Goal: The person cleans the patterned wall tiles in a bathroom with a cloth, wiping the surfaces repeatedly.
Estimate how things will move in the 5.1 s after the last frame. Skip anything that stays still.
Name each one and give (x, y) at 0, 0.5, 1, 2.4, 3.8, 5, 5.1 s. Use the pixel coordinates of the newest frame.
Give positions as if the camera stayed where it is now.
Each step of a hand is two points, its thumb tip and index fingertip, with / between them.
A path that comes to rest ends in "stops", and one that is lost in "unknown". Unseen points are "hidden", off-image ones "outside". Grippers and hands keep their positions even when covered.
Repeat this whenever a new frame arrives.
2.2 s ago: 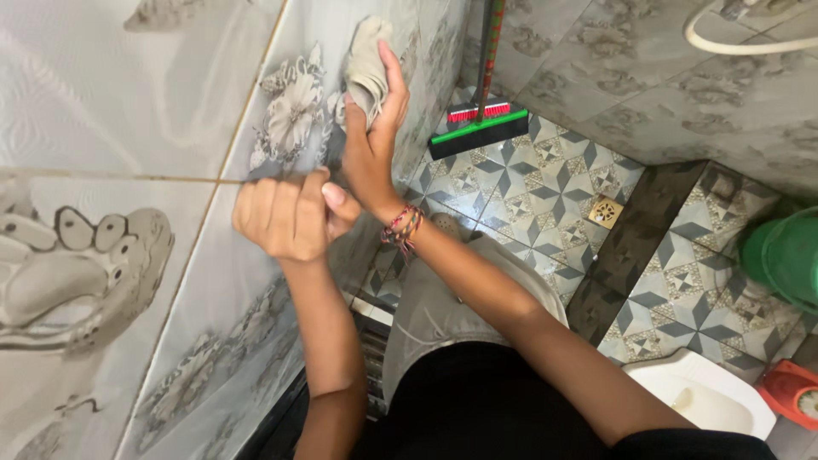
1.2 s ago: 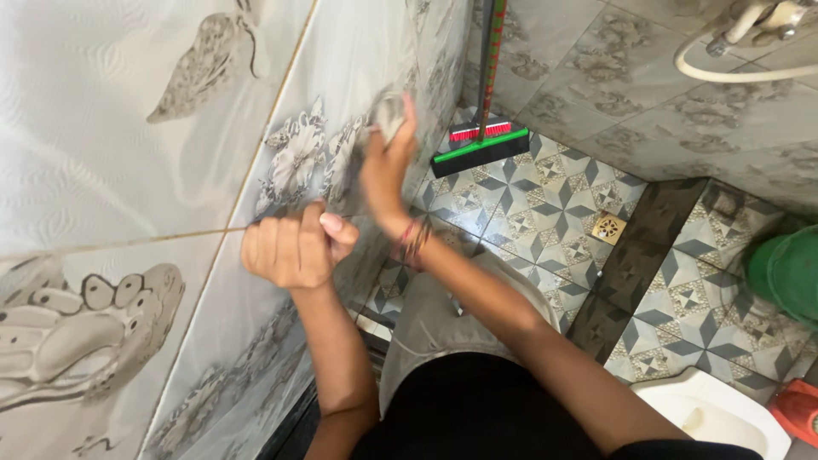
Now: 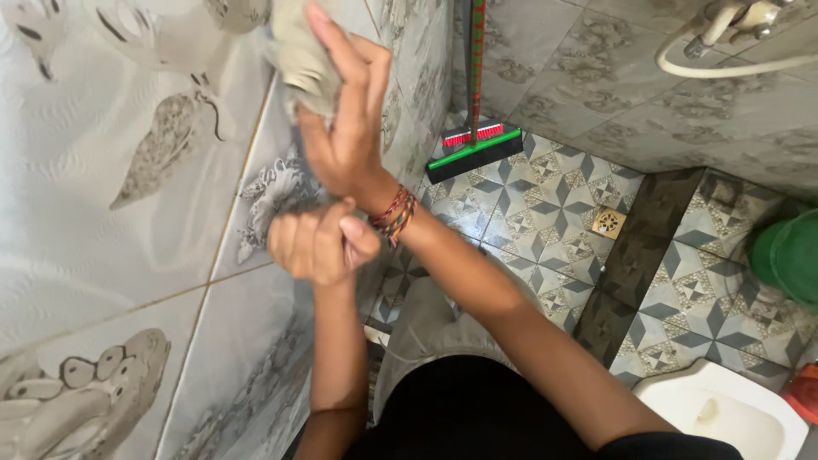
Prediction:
beige cleaning cloth: (303, 54) (409, 83) (377, 46) (390, 99) (402, 152) (396, 190) (398, 199)
left hand: (339, 216)/(340, 202) (344, 194)/(340, 184) (352, 194)/(348, 186) (336, 180)/(333, 199) (304, 284)/(306, 279) (305, 304)/(299, 299) (304, 305)/(297, 301)
right hand: (314, 87)/(334, 23) (400, 91)/(423, 68) (370, 93)/(396, 39) (385, 123)/(406, 93) (393, 157)/(413, 141) (387, 199)/(404, 183) (390, 202)/(403, 192)

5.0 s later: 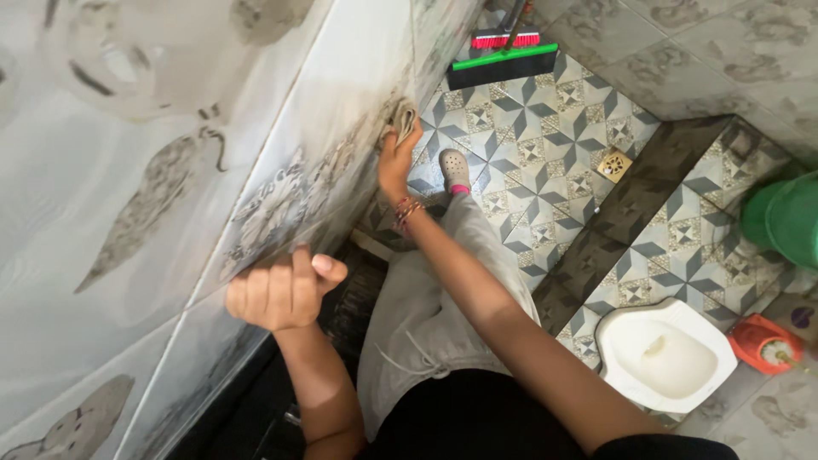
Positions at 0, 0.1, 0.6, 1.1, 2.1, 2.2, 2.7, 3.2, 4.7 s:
beige cleaning cloth: (403, 120) (400, 131) (359, 183) (369, 175) (405, 139) (386, 164) (388, 142) (368, 151) (352, 172)
left hand: (309, 255)/(298, 247) (307, 257)/(296, 250) (301, 274)/(285, 263) (253, 360)/(246, 329) (231, 393)/(231, 355) (230, 401)/(234, 359) (238, 394)/(243, 348) (270, 326)/(272, 306) (276, 291)/(259, 280)
right hand: (391, 130)/(412, 112) (390, 133)/(407, 123) (354, 188)/(364, 186) (359, 188)/(383, 174) (399, 143)/(400, 139) (385, 161)/(386, 164) (397, 142)/(384, 147) (361, 165)/(382, 145) (341, 195)/(368, 173)

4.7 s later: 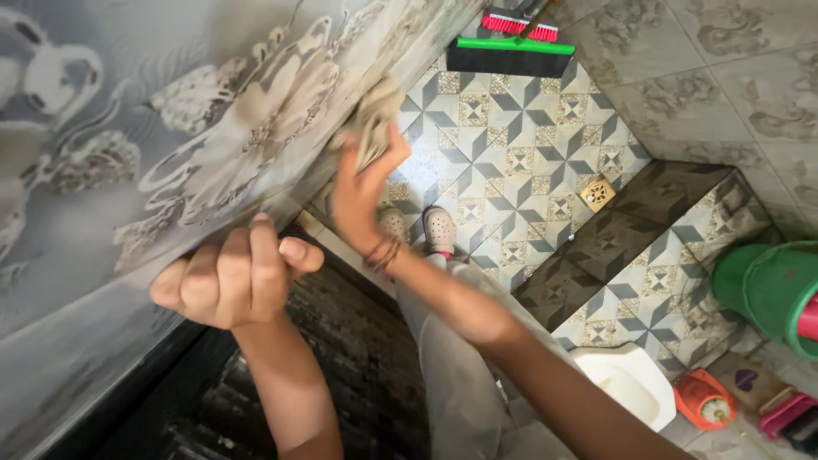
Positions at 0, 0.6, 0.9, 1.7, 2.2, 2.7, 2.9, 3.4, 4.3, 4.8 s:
beige cleaning cloth: (374, 118) (377, 126) (382, 121) (357, 143) (355, 146) (381, 88) (396, 82) (375, 127) (343, 147) (338, 144)
left hand: (283, 240)/(259, 222) (285, 245)/(257, 227) (279, 250)/(258, 229) (294, 252)/(274, 223) (295, 229)/(274, 214) (287, 231)/(269, 214) (277, 236)/(259, 218) (274, 239)/(256, 222) (270, 225)/(252, 208) (276, 225)/(267, 216)
right hand: (355, 141)/(392, 123) (361, 138)/(387, 127) (375, 113)/(384, 122) (344, 150)/(368, 145) (344, 150)/(371, 133) (354, 121)/(402, 104) (376, 105)/(413, 85) (364, 134)/(375, 131) (325, 161)/(347, 152) (352, 128)/(336, 141)

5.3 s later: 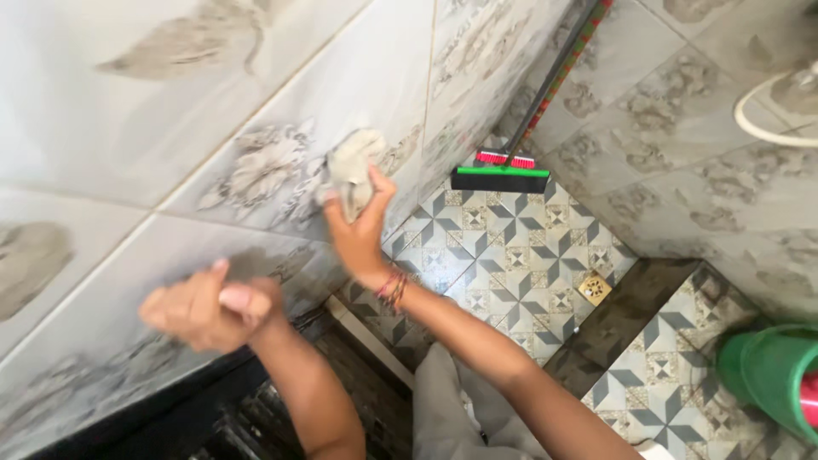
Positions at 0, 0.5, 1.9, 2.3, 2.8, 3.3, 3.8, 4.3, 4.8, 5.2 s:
beige cleaning cloth: (353, 167) (380, 134) outside (188, 209) outside (48, 113) (103, 227) outside outside hidden
left hand: (224, 288)/(220, 266) (223, 250)/(213, 237) (236, 270)/(218, 265) (225, 285)/(221, 275) (68, 330)/(87, 294) (12, 307)/(66, 281) outside/(19, 293) outside outside outside
right hand: (338, 195)/(379, 163) (360, 149)/(392, 130) (350, 59)/outside (211, 231)/(187, 200) outside (61, 151)/outside (121, 249)/(72, 265) unknown

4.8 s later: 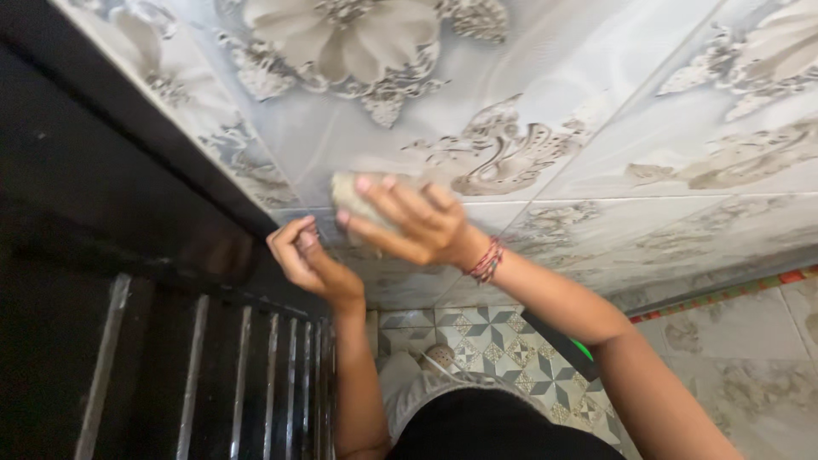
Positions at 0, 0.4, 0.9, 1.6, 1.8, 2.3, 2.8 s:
beige cleaning cloth: (364, 204) (284, 84) (313, 227) (440, 230) (583, 219) (579, 249) outside
left hand: (304, 235)/(310, 222) (289, 233)/(300, 224) (297, 291)/(318, 275) (393, 304)/(411, 291) (437, 308)/(454, 297) (531, 302)/(545, 292) (524, 281)/(534, 279)
right hand: (356, 233)/(343, 209) (260, 114)/(235, 94) (318, 247)/(301, 235) (422, 247)/(407, 251) (564, 233)/(574, 237) (557, 262)/(590, 251) (779, 236)/outside

